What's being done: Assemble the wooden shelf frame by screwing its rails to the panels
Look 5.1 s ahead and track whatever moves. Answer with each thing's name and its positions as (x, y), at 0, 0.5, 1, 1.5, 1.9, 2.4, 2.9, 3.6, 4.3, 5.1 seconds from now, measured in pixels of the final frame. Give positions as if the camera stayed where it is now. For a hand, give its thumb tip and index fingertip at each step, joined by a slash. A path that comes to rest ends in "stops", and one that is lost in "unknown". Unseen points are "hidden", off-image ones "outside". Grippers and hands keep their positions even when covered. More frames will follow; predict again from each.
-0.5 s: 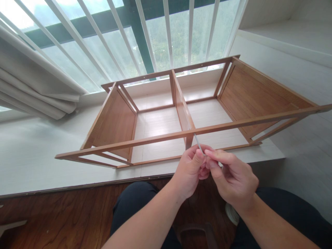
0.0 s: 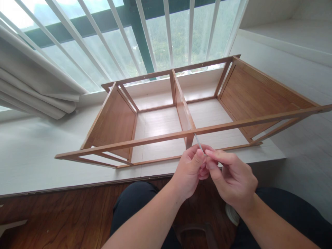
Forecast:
left hand: (202, 149)/(211, 155) (196, 140)/(205, 148) (204, 143)/(203, 156) (202, 142)/(200, 156) (201, 141)/(198, 155) (200, 141)/(200, 154) (201, 142)/(203, 153) (201, 142)/(197, 156) stops
right hand: (209, 163)/(206, 155) (205, 160)/(205, 154) (204, 162)/(205, 159) (204, 162)/(209, 150) (203, 158)/(203, 151) (202, 158)/(198, 156) (204, 157)/(202, 157) (204, 157)/(199, 159) (205, 158)/(199, 162) (203, 158)/(203, 164)

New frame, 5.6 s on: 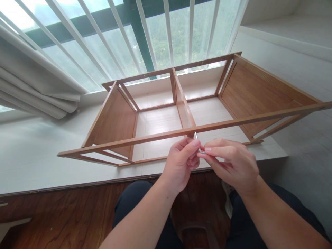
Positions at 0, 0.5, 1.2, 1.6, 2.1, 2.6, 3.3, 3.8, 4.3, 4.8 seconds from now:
silver L-shaped hex key: (200, 147) (199, 146) (198, 140) (198, 140) (200, 147) (198, 145) (200, 147) (198, 147) (205, 151) (203, 157)
left hand: (201, 141)/(199, 152) (201, 140)/(199, 151) (201, 140)/(201, 147) (203, 140)/(201, 148) (202, 138)/(201, 147) (200, 137)/(201, 148) (200, 137)/(202, 148) (199, 138)/(199, 148) (209, 144)/(204, 154) (209, 153)/(202, 158)
right hand: (200, 155)/(205, 159) (198, 155)/(205, 160) (201, 148)/(203, 170) (202, 146)/(208, 171) (206, 148)/(207, 170) (202, 149)/(203, 163) (206, 148)/(204, 167) (198, 209)/(200, 213) unknown

